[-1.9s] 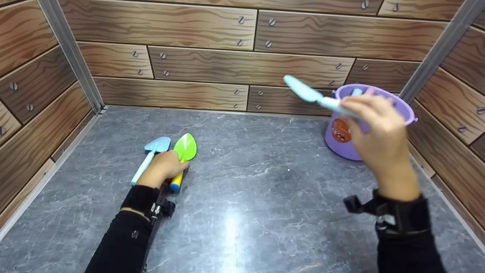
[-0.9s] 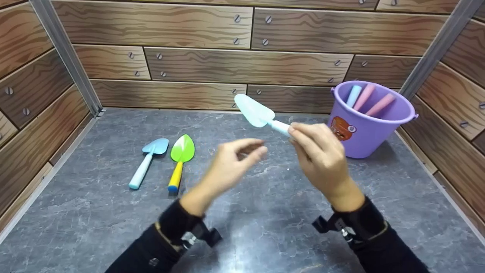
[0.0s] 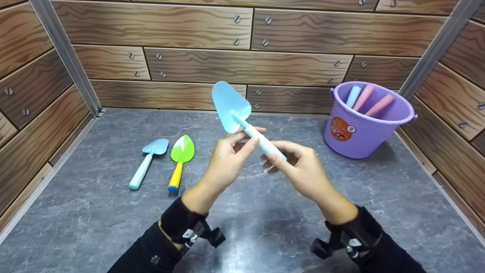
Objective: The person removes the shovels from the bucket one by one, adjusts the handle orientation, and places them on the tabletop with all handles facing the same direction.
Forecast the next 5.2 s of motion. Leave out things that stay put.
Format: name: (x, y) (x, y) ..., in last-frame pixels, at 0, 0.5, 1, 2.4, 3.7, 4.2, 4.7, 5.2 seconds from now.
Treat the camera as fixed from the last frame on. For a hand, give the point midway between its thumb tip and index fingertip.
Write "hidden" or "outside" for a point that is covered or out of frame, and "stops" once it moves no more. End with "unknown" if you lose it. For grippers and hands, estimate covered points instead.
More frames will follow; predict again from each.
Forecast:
light blue toy shovel: (244, 124) (256, 124) (247, 130) (215, 164) (208, 163) stops
left hand: (269, 140) (269, 143) (266, 145) (219, 176) (214, 174) stops
right hand: (270, 154) (267, 157) (260, 166) (295, 153) (300, 150) (312, 155) (315, 164) (315, 166)

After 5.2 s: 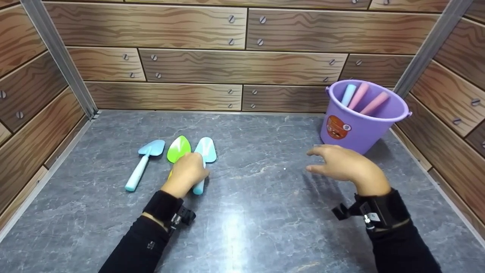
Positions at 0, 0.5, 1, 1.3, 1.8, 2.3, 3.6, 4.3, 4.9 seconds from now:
left hand: (212, 175) (213, 175) (211, 175) (214, 168) (239, 171) (253, 197) stops
right hand: (311, 165) (310, 166) (310, 167) (311, 166) (313, 153) (321, 139) unknown

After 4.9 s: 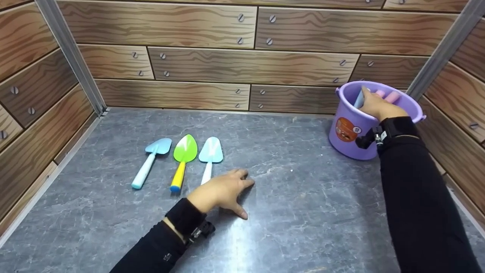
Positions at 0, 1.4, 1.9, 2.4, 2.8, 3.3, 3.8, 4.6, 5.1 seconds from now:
purple shovel with pink handle: (379, 95) hidden hidden (388, 106) (398, 74) (363, 76) (320, 112) (300, 119) (270, 140)
left hand: (258, 201) (259, 200) (259, 201) (259, 200) (259, 200) (259, 199) (259, 199) (277, 159) (285, 154)
right hand: (360, 103) (378, 107) (378, 117) (397, 100) (412, 75) (375, 94) (321, 128) (300, 135) (276, 155)

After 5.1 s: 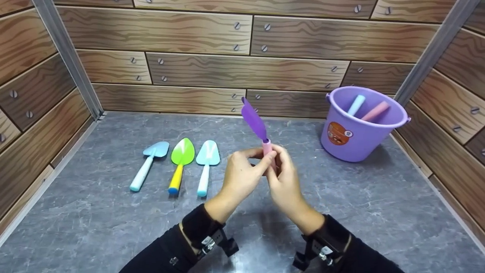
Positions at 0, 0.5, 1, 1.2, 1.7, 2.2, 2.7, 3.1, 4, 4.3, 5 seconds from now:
purple shovel with pink handle: (266, 141) (250, 133) (258, 139) (253, 136) (241, 140) (238, 169) (236, 171) (234, 172) (233, 168) stops
left hand: (280, 156) (269, 148) (268, 148) (265, 148) (253, 153) (244, 178) (241, 183) (240, 194) (241, 188) stops
right hand: (271, 157) (266, 156) (257, 170) (255, 171) (271, 161) (275, 158) (275, 158) (280, 155) stops

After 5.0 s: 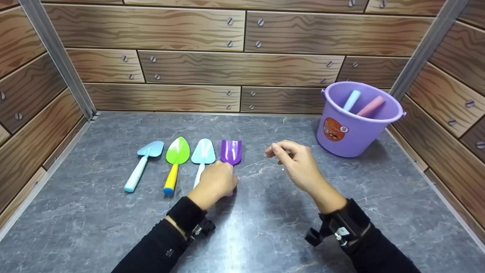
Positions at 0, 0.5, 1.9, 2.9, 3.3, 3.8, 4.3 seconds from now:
left hand: (238, 183) (232, 174) (249, 201) (208, 159) stops
right hand: (276, 153) (277, 152) (286, 146) (356, 87) (370, 104) (368, 107) (367, 108)

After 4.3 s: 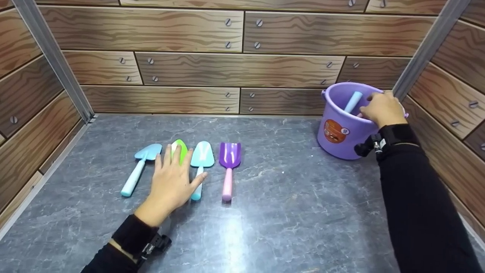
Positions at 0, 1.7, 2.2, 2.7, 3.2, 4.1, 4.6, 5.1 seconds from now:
purple shovel with pink handle: (361, 115) hidden hidden (388, 91) (388, 94) (353, 103) (310, 125) (283, 142)

